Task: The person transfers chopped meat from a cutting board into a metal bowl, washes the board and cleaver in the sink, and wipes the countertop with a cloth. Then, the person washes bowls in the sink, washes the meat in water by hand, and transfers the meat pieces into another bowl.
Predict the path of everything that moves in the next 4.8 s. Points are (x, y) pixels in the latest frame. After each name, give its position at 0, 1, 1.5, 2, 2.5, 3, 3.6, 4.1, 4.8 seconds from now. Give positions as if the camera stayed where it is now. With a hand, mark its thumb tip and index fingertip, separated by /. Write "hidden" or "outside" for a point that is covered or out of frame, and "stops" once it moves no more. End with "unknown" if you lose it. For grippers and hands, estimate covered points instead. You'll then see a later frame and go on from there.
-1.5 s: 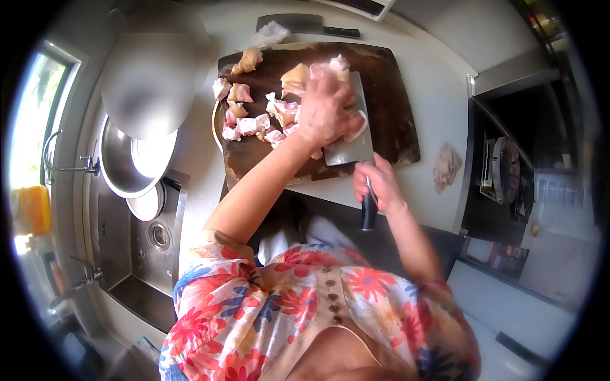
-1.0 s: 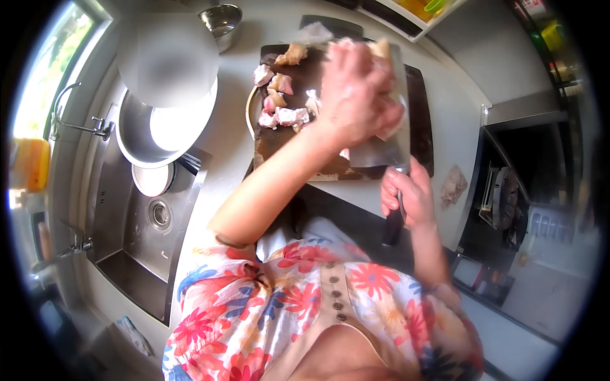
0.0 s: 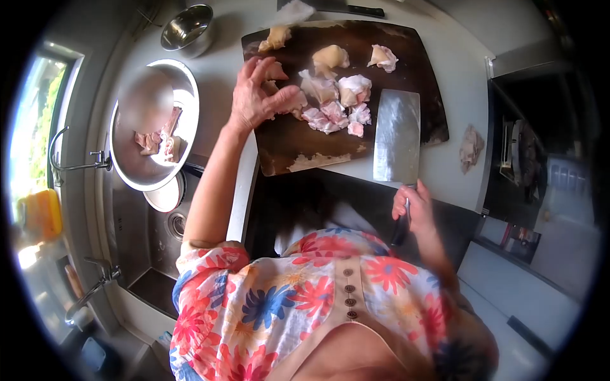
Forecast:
shiny steel cleaver with black handle: (396, 143) (238, 148) (290, 93) (422, 84) (264, 105) (318, 123) (205, 161) (311, 96) (464, 97)
large heap of chopped meat pieces: (319, 100) (261, 51) (156, 130) stops
few chopped meat chunks with skin: (330, 59) (330, 59) (334, 57) (340, 55) (227, 107) (124, 165) hidden hidden hidden
pair of small meat chunks: hidden hidden (289, 121) (289, 121) (289, 121) (289, 121) (180, 125) hidden hidden
left hand: (295, 93)/(272, 60) (179, 147)/(142, 119) (171, 126)/(157, 105) (324, 78)/(331, 37) (208, 106)/(208, 79) (221, 170)/(217, 131) (149, 169)/(138, 155) (172, 175)/(166, 165) (251, 119)/(242, 110)
right hand: (402, 186)/(403, 183) (208, 206)/(208, 202) (292, 161)/(298, 160) (437, 128)/(439, 128) (261, 172)/(264, 169) (322, 182)/(327, 181) (212, 221)/(213, 220) (320, 156)/(323, 156) (472, 129)/(473, 141)

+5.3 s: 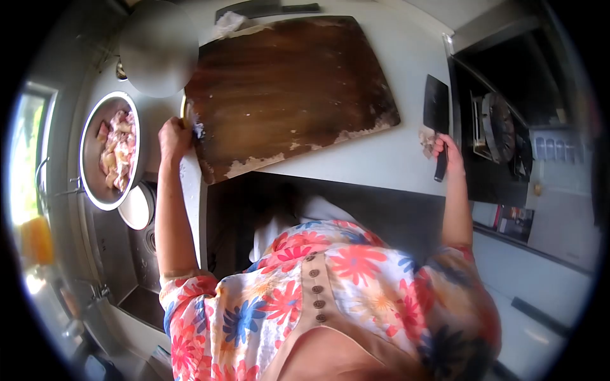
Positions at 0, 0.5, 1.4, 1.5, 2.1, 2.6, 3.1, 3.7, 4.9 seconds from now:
dark wooden cutting board: (286, 90) (282, 110) (258, 180) (257, 187) (202, 211) (188, 241) (161, 256) (157, 270) (157, 270)
shiny steel cleaver with black handle: (437, 110) (443, 125) (443, 125) (443, 125) (443, 125) (443, 125) (443, 125) hidden hidden
small grey scouring pad: hidden hidden hidden hidden hidden hidden hidden (95, 230) (138, 253)
chrome faucet lever handle: (68, 273) (68, 273) (68, 273) (68, 273) (68, 273) (68, 273) (68, 273) (84, 257) (93, 245)
left hand: (187, 125)/(184, 124) (171, 154)/(166, 154) (151, 279)/(157, 272) (151, 281)/(157, 273) (136, 252)/(145, 251) (135, 259)/(140, 259) (122, 272)/(116, 270) (130, 280)/(121, 281) (136, 282)/(125, 283)
right hand: (439, 134)/(441, 141) (427, 112)/(431, 110) (262, 226)/(269, 216) (264, 234)/(270, 223) (188, 272)/(191, 259) (177, 312)/(178, 301) (177, 313)/(183, 310) (75, 241)/(69, 230) (142, 262)/(141, 257)

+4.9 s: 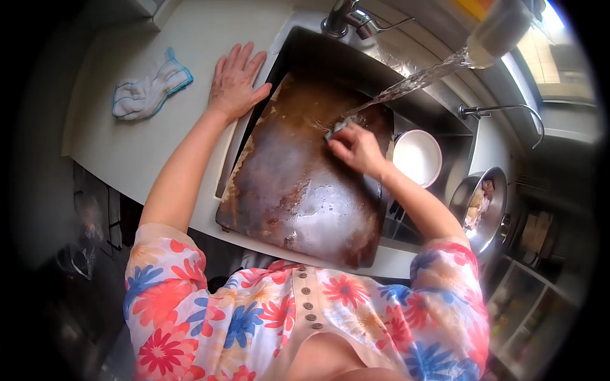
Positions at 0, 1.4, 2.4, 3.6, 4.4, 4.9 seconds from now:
small grey scouring pad: (338, 130) (346, 98) (303, 175) (297, 88) (356, 149) (335, 85)
right hand: (333, 145)/(335, 137) (343, 107)/(345, 105) (311, 180)/(314, 178) (291, 92)/(294, 89) (361, 153)/(361, 148) (337, 89)/(338, 87)

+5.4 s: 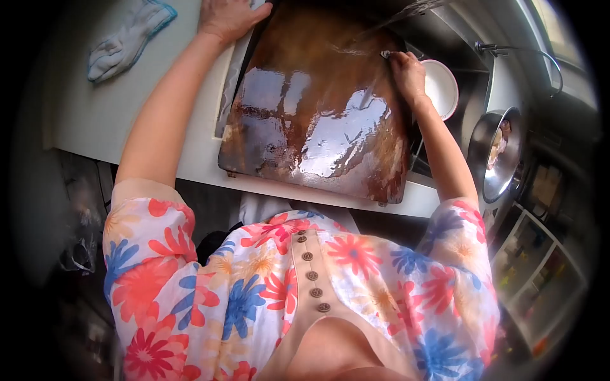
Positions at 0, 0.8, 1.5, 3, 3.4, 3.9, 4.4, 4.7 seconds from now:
small grey scouring pad: (387, 55) (303, 81) (364, 6) (424, 106) (371, 15) (421, 47) (404, 20) (359, 4)
left hand: (265, 4)/outside (285, 4)/outside outside outside outside outside outside outside
right hand: (392, 61)/(391, 56) (308, 95)/(306, 86) (352, 8)/(353, 10) (412, 112)/(410, 101) (356, 21)/(350, 15) (422, 50)/(417, 45) (392, 25)/(390, 17) (351, 7)/(351, 9)

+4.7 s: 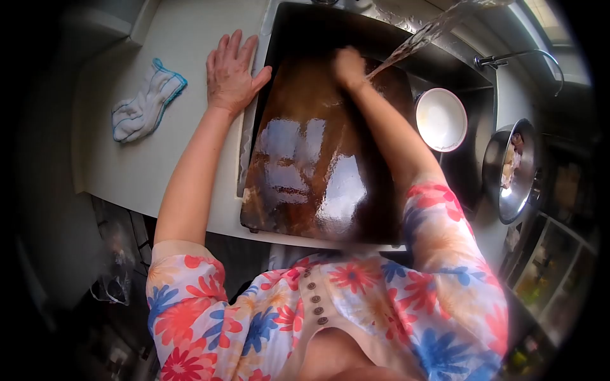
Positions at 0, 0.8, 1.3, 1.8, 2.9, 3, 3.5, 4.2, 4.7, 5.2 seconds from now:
dark wooden cutting board: (326, 152) (326, 152) (326, 152) (326, 152) (326, 152) (326, 152) (326, 152) (326, 152) (322, 138) (343, 153)
small grey scouring pad: (338, 57) (285, 82) (322, 76) (305, 109) (380, 77) (394, 68) (411, 22) stops
left hand: (266, 67)/(255, 37) (266, 66)/(255, 36) (262, 75)/(249, 46) (244, 81)/(229, 56) (242, 75)/(230, 49) (242, 75)/(230, 49) (240, 75)/(227, 48) (240, 76)/(227, 50) (241, 69)/(232, 42) (237, 67)/(226, 40)
right hand: (335, 58)/(336, 60) (285, 88)/(290, 87) (324, 84)/(325, 82) (310, 113)/(308, 110) (381, 76)/(380, 73) (397, 61)/(397, 57) (342, 48)/(343, 36) (339, 4)/outside (385, 126)/(373, 125) (412, 147)/(404, 146)

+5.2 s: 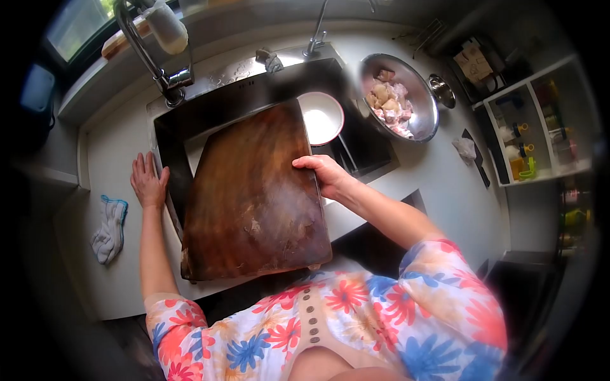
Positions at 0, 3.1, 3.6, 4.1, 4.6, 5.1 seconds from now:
dark wooden cutting board: (255, 195) hidden (413, 41) (414, 54) stops
dark cleaver with black handle: (474, 152) (474, 152) (469, 175) (464, 194) (459, 209) (457, 207)

